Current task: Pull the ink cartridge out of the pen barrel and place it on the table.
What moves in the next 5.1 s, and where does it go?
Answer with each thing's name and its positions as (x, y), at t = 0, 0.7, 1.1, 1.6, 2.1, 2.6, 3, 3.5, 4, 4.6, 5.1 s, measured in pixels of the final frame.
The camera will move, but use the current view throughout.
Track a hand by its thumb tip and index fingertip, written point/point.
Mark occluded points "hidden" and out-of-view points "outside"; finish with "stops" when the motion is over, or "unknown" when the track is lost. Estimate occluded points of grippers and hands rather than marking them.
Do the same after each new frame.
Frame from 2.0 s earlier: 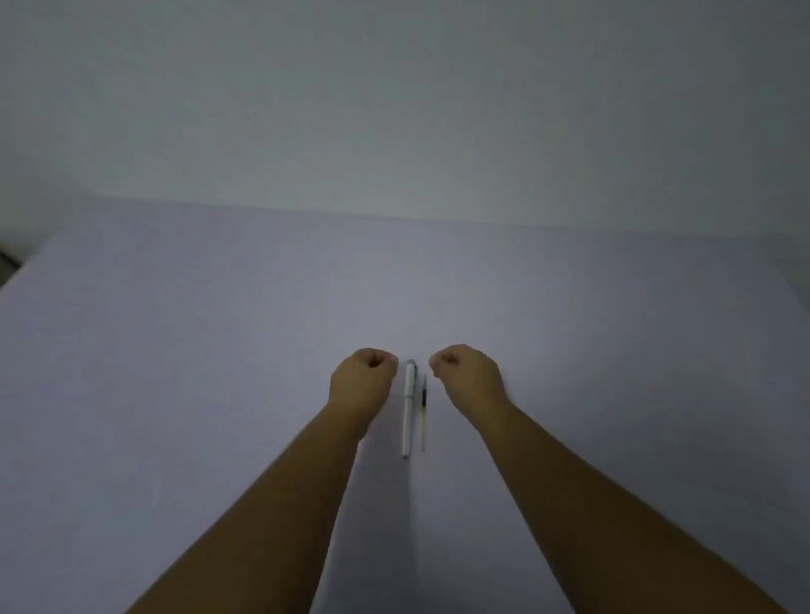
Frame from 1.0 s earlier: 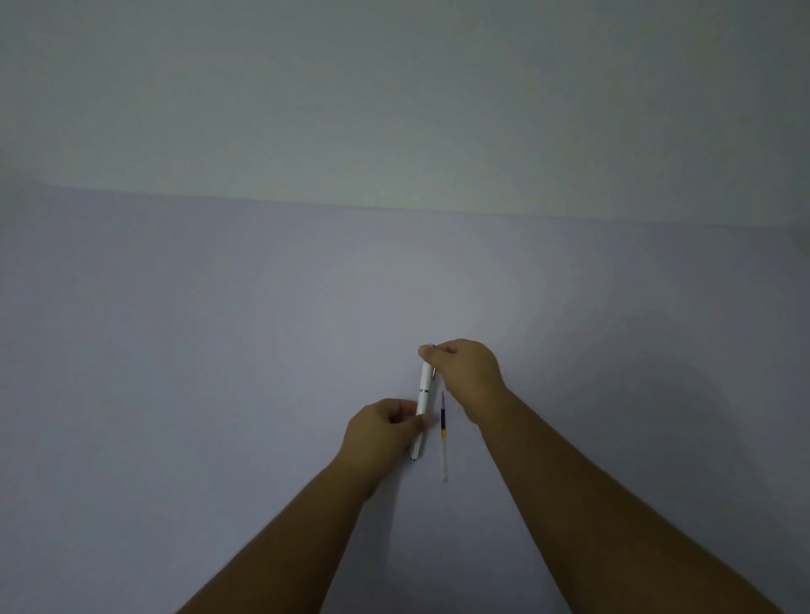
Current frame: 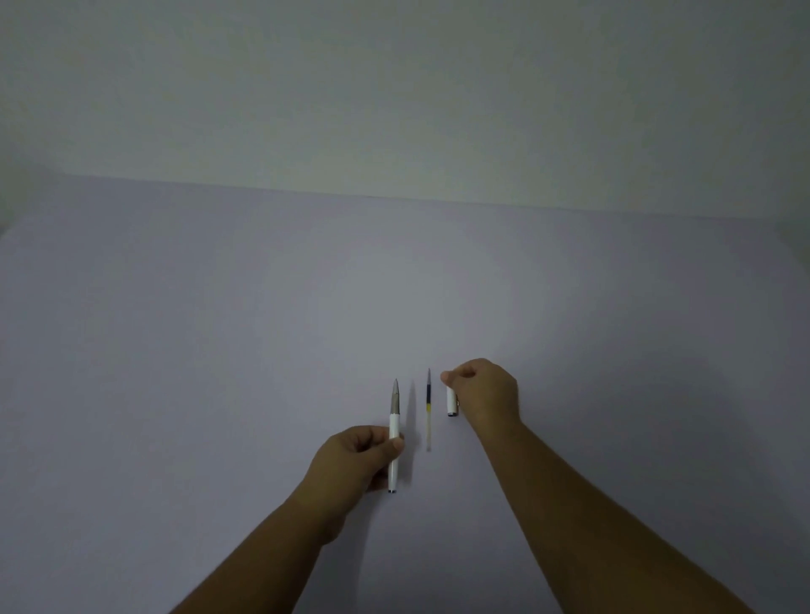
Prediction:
white pen barrel: (394, 453) (401, 457) (402, 463) (399, 459) (424, 436) (449, 414) (443, 414) (455, 439) (451, 433) (466, 435) (463, 436)
silver pen tip section: (395, 398) (405, 400) (406, 405) (403, 400) (433, 370) (462, 370) (467, 361) (472, 369) (469, 364) (484, 365) (483, 363)
left hand: (398, 435)/(404, 441) (407, 441)/(409, 448) (410, 445)/(412, 453) (407, 441)/(410, 447) (430, 413)/(444, 424) (447, 411)/(472, 445) (445, 413)/(455, 436) (455, 420)/(482, 436) (453, 416)/(479, 429) (467, 415)/(494, 433) (465, 414)/(491, 429)
right hand: (447, 370)/(456, 377) (452, 372)/(464, 378) (452, 380)/(463, 385) (435, 358)/(445, 379) (420, 363)/(420, 379) (444, 361)/(437, 379) (450, 349)/(431, 363) (448, 363)/(441, 349) (462, 355)/(443, 353) (466, 357)/(459, 344) (464, 348)/(458, 350)

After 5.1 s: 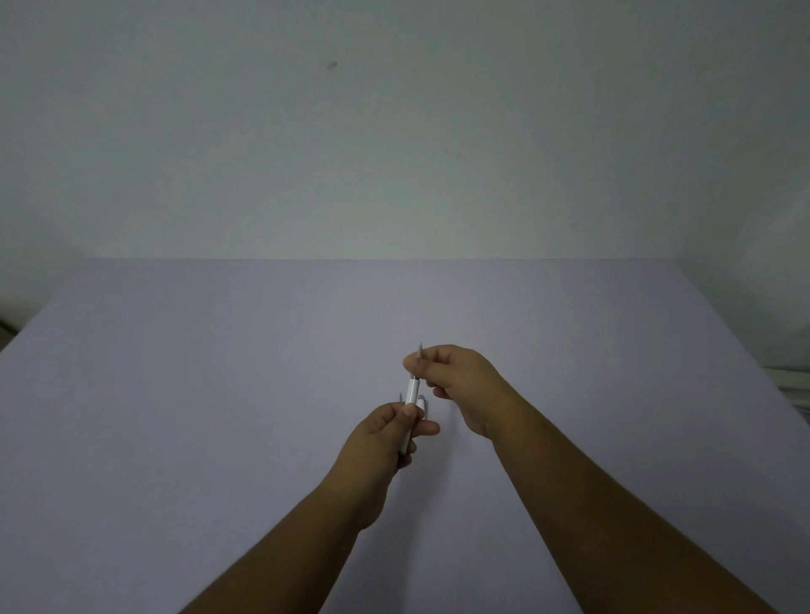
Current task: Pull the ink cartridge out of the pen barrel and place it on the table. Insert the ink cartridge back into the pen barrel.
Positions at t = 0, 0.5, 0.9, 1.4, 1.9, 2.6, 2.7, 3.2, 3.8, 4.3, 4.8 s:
white pen barrel: (409, 417) (407, 418) (408, 417) (411, 419) (395, 423) (389, 429) (389, 429) (398, 423) (384, 427) (382, 426) (376, 421)
silver pen tip section: (419, 362) (413, 365) (417, 363) (427, 345) (445, 397) (432, 413) stops
white ink cartridge: hidden hidden hidden (421, 369) (402, 372) (391, 380) (392, 381) (396, 375) (442, 411) (442, 421) (442, 422)
left hand: (410, 402)/(430, 411) (408, 402)/(426, 412) (409, 402)/(429, 411) (411, 405)/(430, 415) (397, 412)/(412, 420) (393, 417)/(403, 426) (392, 418)/(404, 427) (400, 410)/(411, 419) (387, 416)/(399, 420) (385, 415)/(395, 417) (378, 409)/(386, 411)
right hand: (408, 355)/(405, 358) (414, 359)/(403, 345) (407, 359)/(406, 347) (417, 346)/(415, 335) (442, 401)/(442, 398) (432, 408)/(438, 413) (433, 409)/(435, 420) (396, 369)/(393, 373) (440, 394)/(443, 401) (437, 399)/(442, 408) (401, 384)/(409, 391)

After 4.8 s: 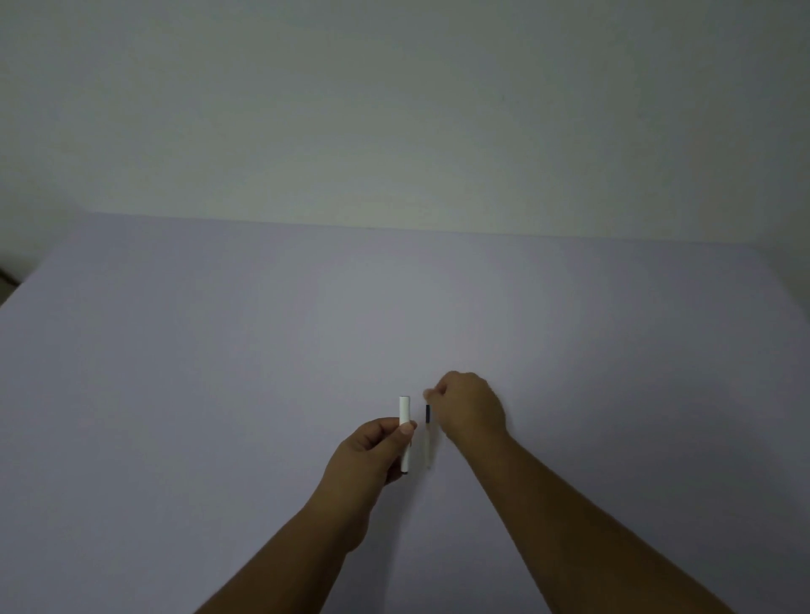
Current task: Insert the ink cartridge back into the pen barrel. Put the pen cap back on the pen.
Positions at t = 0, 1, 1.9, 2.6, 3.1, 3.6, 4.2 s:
white pen barrel: (405, 434) (418, 441) (416, 440) (430, 442) (439, 451) (447, 454) (450, 449)
silver pen tip section: (466, 422) (466, 422) (465, 420) (460, 327) (459, 361) (470, 369) (467, 384)
clear blue-ink cartridge: (428, 428) (453, 376) (427, 410) (448, 422) (473, 455) (494, 467) hidden
left hand: (408, 421)/(416, 422) (423, 426)/(428, 433) (420, 427)/(428, 429) (437, 429)/(442, 434) (447, 437)/(453, 440) (454, 439)/(462, 443) (455, 433)/(468, 445)
right hand: (431, 383)/(439, 389) (449, 334)/(442, 341) (471, 407)/(477, 417) (459, 324)/(451, 329) (459, 358)/(451, 365) (461, 369)/(457, 365) (450, 386)/(446, 380)

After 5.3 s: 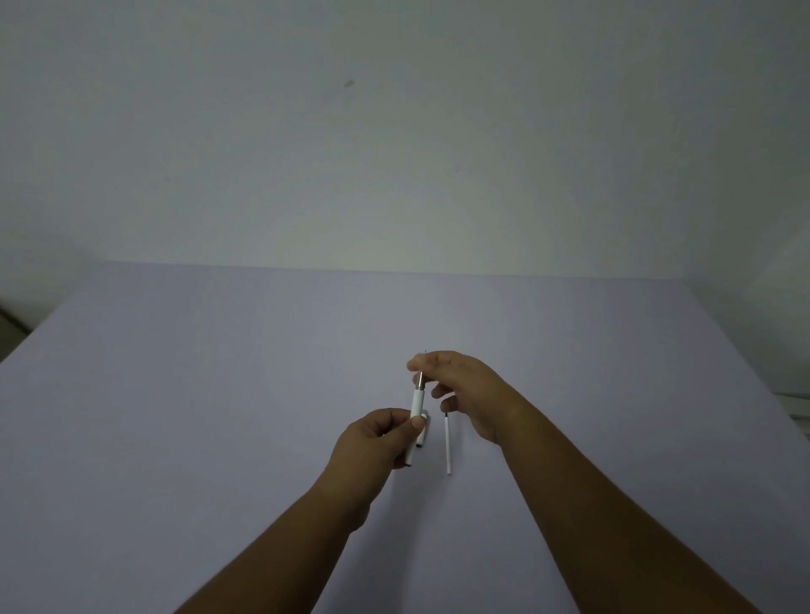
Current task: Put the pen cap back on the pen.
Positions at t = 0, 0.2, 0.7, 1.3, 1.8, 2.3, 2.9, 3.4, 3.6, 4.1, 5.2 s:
white pen barrel: (414, 427) (416, 428) (416, 430) (414, 433) (419, 429) (421, 430) (409, 420) (375, 429) (375, 428) (406, 424) (416, 431)
white pen cap: (423, 429) (423, 429) (423, 429) (423, 429) (423, 429) (423, 429) (423, 429) (418, 429) (418, 413) (427, 334) (424, 373)
silver pen tip section: (423, 371) (425, 370) (425, 372) (423, 373) (428, 370) (430, 371) (413, 367) (372, 384) (374, 384) (415, 378) hidden
left hand: (420, 413)/(426, 425) (422, 413)/(428, 425) (422, 415)/(428, 429) (424, 418)/(426, 432) (425, 415)/(429, 427) (426, 415)/(431, 426) (418, 406)/(415, 420) (379, 419)/(384, 432) (379, 418)/(384, 431) (410, 415)/(414, 425) (420, 417)/(421, 413)
right hand: (413, 359)/(409, 373) (408, 370)/(421, 381) (412, 370)/(415, 382) (411, 371)/(415, 386) (421, 364)/(408, 374) (419, 370)/(415, 380) (405, 364)/(399, 374) (411, 415)/(428, 411) (416, 408)/(430, 404) (419, 320)/(422, 322) (418, 358)/(419, 368)

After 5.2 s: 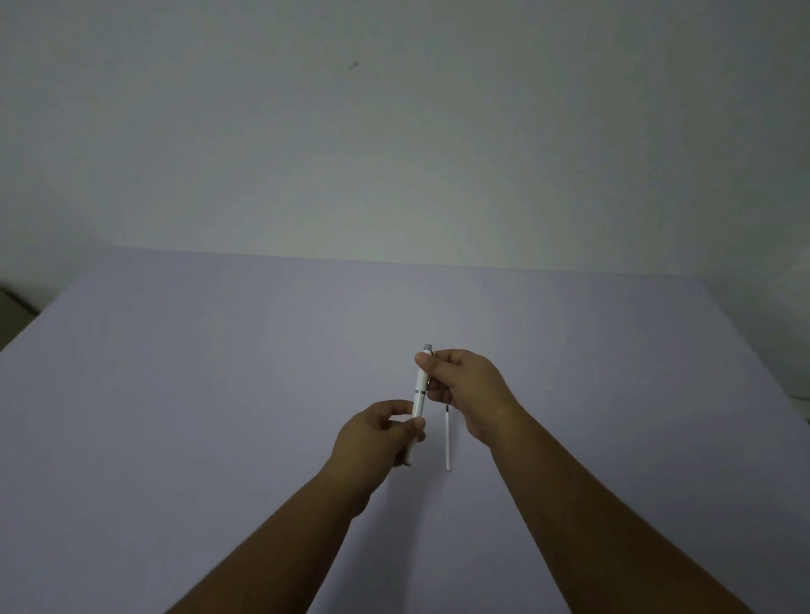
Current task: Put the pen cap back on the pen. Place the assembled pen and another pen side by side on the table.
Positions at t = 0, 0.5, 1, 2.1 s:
white pen barrel: (414, 428) (419, 441) (420, 448) (422, 449)
white pen cap: (424, 368) (419, 397) (422, 405) (423, 404)
left hand: (419, 414)/(420, 409) (422, 427)/(417, 425) (424, 436)/(415, 432) (408, 415)/(407, 412)
right hand: (418, 353)/(419, 363) (455, 417)/(455, 421) (446, 430)/(449, 426) (457, 393)/(457, 415)

